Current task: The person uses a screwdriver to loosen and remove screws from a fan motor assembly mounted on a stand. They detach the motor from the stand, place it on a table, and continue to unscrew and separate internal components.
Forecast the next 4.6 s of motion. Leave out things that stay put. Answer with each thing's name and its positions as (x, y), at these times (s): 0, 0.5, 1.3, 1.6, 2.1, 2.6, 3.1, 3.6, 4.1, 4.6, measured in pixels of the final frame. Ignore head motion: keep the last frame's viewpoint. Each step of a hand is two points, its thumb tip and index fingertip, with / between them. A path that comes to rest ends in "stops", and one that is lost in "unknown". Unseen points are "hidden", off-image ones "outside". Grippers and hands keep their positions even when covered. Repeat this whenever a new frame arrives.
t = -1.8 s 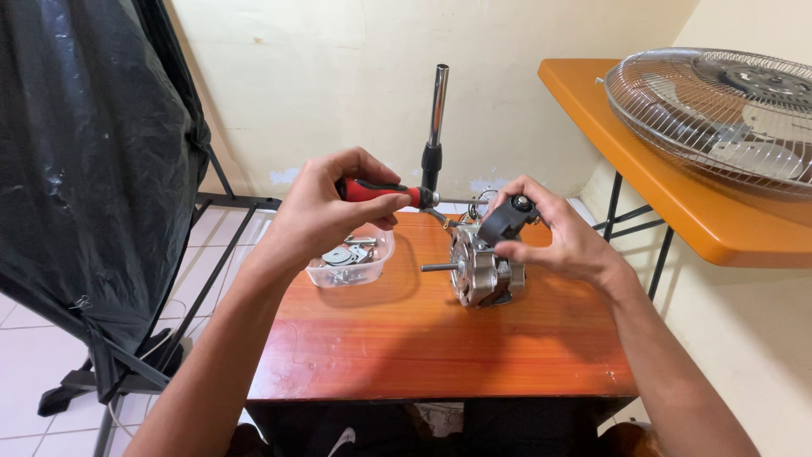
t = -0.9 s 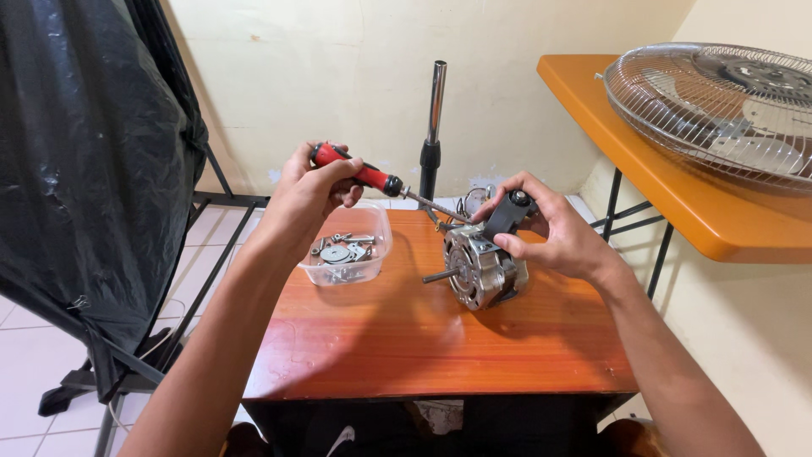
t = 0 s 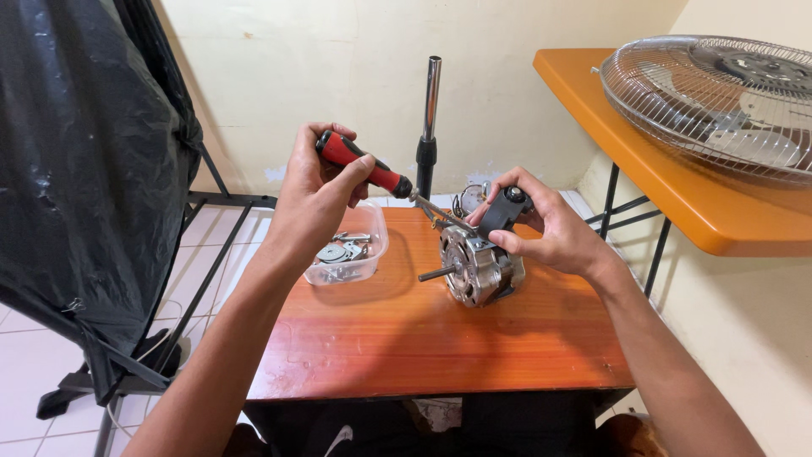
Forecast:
red and black screwdriver: (390, 179) (396, 178) (447, 189) (450, 205) (415, 186) (425, 190) (492, 169) (522, 137) (533, 135) (531, 159)
left hand: (369, 158)/(350, 139) (378, 157)/(359, 129) (465, 198)/(437, 121) (478, 225)/(428, 141) (448, 208)/(376, 124) (452, 214)/(392, 121) (504, 140)/(530, 51) (548, 142)/(561, 82) (568, 128)/(565, 99) (564, 83)/(546, 133)
right hand: (492, 241)/(493, 203) (492, 244)/(492, 206) (489, 246)/(492, 209) (490, 246)/(487, 204) (492, 244)/(488, 205) (512, 247)/(495, 195) (508, 248)/(499, 191) (506, 246)/(499, 187) (506, 256)/(503, 171) (509, 257)/(505, 184)

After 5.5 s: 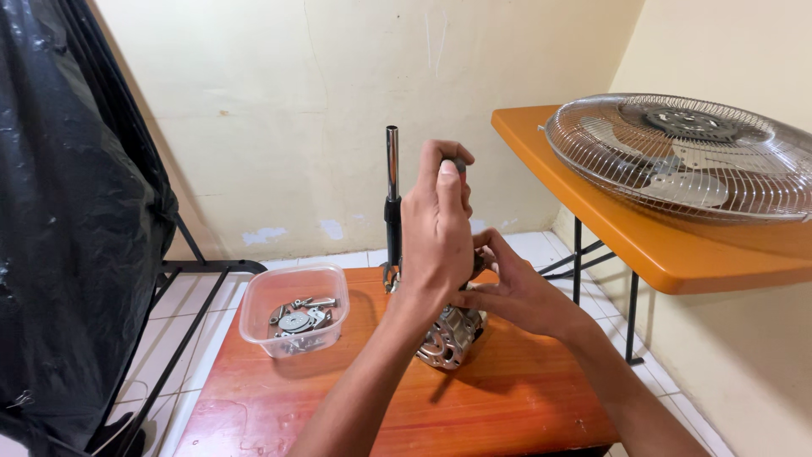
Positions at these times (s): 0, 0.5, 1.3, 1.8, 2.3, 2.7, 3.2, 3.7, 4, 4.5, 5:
red and black screwdriver: (461, 184) (439, 232) (438, 223) (430, 224) (433, 223) (432, 232) (432, 235) (420, 227) (418, 232) stops
metal fan motor with black gearbox: (452, 330) (440, 322) (437, 315) (433, 315) stops
left hand: (448, 158)/(468, 164) (445, 180)/(455, 160) (458, 175)/(452, 155) (461, 183)/(441, 158) (445, 168)/(458, 148) (460, 181)/(450, 155) (456, 182)/(435, 163) (430, 177)/(437, 150) (437, 185)/(420, 168) (435, 203)/(404, 178) (433, 202)/(424, 169)
right hand: (458, 299)/(459, 254) (447, 296)/(449, 244) (432, 247)/(442, 225) (430, 250)/(440, 222) (431, 250)/(436, 232) (433, 251)/(437, 227) (431, 252)/(445, 217) (437, 250)/(446, 223) (432, 255)/(439, 222) (433, 254)/(440, 222) (429, 249)/(436, 220)

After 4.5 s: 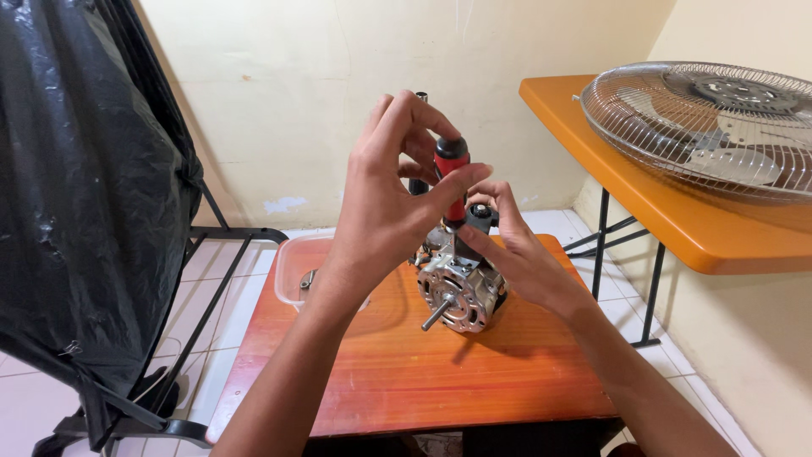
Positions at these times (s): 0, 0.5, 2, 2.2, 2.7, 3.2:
red and black screwdriver: (454, 206) (452, 205) (458, 196) (459, 191) (453, 190) (446, 188)
left hand: (476, 171)/(445, 144) (475, 169)/(467, 135) (470, 153)/(471, 122) (460, 150)/(481, 111) (476, 146)/(474, 117) (471, 139)/(455, 108)
right hand: (464, 227)/(470, 196) (461, 222)/(468, 193) (458, 223)/(461, 199) (472, 208)/(457, 198) (466, 211)/(456, 193) (460, 217)/(464, 190)

